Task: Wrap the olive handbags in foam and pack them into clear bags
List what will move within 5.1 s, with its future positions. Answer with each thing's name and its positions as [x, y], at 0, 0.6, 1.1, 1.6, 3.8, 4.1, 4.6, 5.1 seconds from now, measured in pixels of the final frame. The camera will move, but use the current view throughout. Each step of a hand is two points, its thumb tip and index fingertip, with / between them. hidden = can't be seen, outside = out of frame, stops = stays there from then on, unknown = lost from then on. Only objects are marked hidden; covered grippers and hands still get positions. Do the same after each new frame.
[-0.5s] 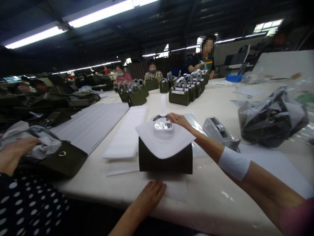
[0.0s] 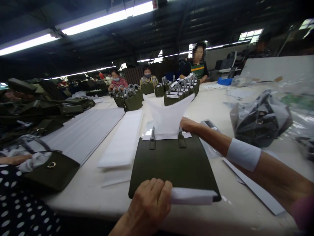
white foam wrapping sheet: [168, 119] [181, 188] [172, 179] [180, 156] [176, 160] [174, 161] stops
left hand: [167, 194]/[173, 187] [171, 177]/[167, 178] [186, 125]/[181, 122] [191, 175]/[194, 171] [187, 189]/[190, 178] [186, 186]/[189, 174] [188, 191]/[188, 178] [187, 191]/[193, 179]

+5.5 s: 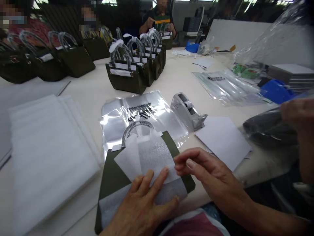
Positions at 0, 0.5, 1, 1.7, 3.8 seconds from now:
olive handbag: [145, 176] [147, 177] [137, 178] [142, 178] hidden
white foam wrapping sheet: [147, 163] [144, 160] [141, 152] [142, 159] hidden
left hand: [166, 209]/[180, 198] [140, 172]/[151, 154] [127, 144]/[128, 139] [123, 165]/[127, 152] unknown
right hand: [186, 162]/[179, 161] [128, 180]/[137, 142] [136, 165]/[137, 157] [137, 173]/[116, 164] [192, 126]/[188, 117]

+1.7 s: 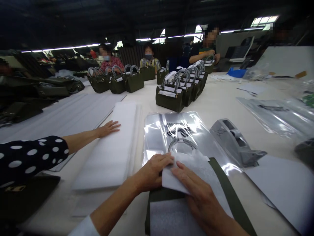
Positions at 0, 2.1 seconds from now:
right hand: [190, 189]/[172, 172] [254, 161]/[245, 149]

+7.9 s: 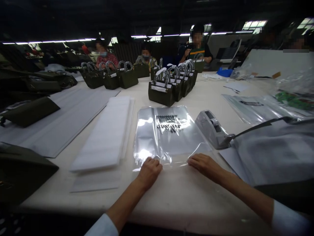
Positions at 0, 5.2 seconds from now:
olive handbag: [277, 163] [192, 166]
white foam wrapping sheet: [275, 154] [198, 156]
clear printed plastic bag: [168, 134] [160, 133]
left hand: [161, 166]/[160, 170] [155, 175]/[154, 177]
right hand: [190, 164]/[189, 165] [229, 171]/[225, 174]

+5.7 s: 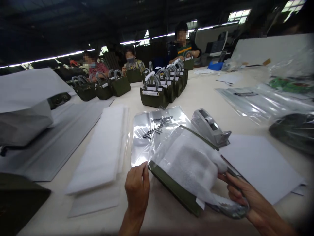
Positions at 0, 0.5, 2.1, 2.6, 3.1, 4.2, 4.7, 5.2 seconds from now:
olive handbag: [187, 170] [190, 174] [178, 173] [173, 172] [175, 168] [177, 153] [166, 147] [168, 147]
white foam wrapping sheet: [190, 163] [196, 167] [182, 167] [178, 166] [180, 164] [180, 148] [167, 145] [168, 144]
clear printed plastic bag: [155, 136] [156, 136] [158, 138] [150, 149] [161, 149] hidden [159, 152] [161, 153]
white card sheet: [262, 165] [262, 165] [262, 165] [262, 165] [262, 165] [262, 165] [262, 165] [258, 155]
left hand: [149, 171]/[149, 166] [196, 154]/[188, 129] [144, 179]/[139, 176] [139, 187]/[123, 182] [172, 200]/[176, 187] unknown
right hand: [223, 175]/[222, 176] [225, 174]/[216, 172] [210, 188]/[205, 181] [199, 191]/[200, 182] [202, 189]/[199, 175] [200, 171]/[197, 166] [203, 169]/[196, 166] [246, 171]/[244, 165]

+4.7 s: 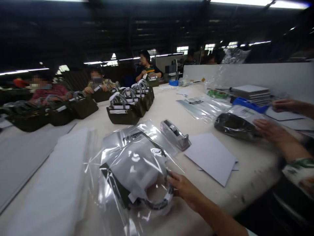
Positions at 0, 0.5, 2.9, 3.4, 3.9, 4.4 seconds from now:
clear printed plastic bag: [132, 174] [133, 174] [131, 171] [131, 171] [128, 170] [126, 169]
white card sheet: [211, 156] [210, 151] hidden [131, 164] [135, 157] [136, 155]
right hand: [169, 178]/[166, 178] [207, 167]/[205, 162] unknown

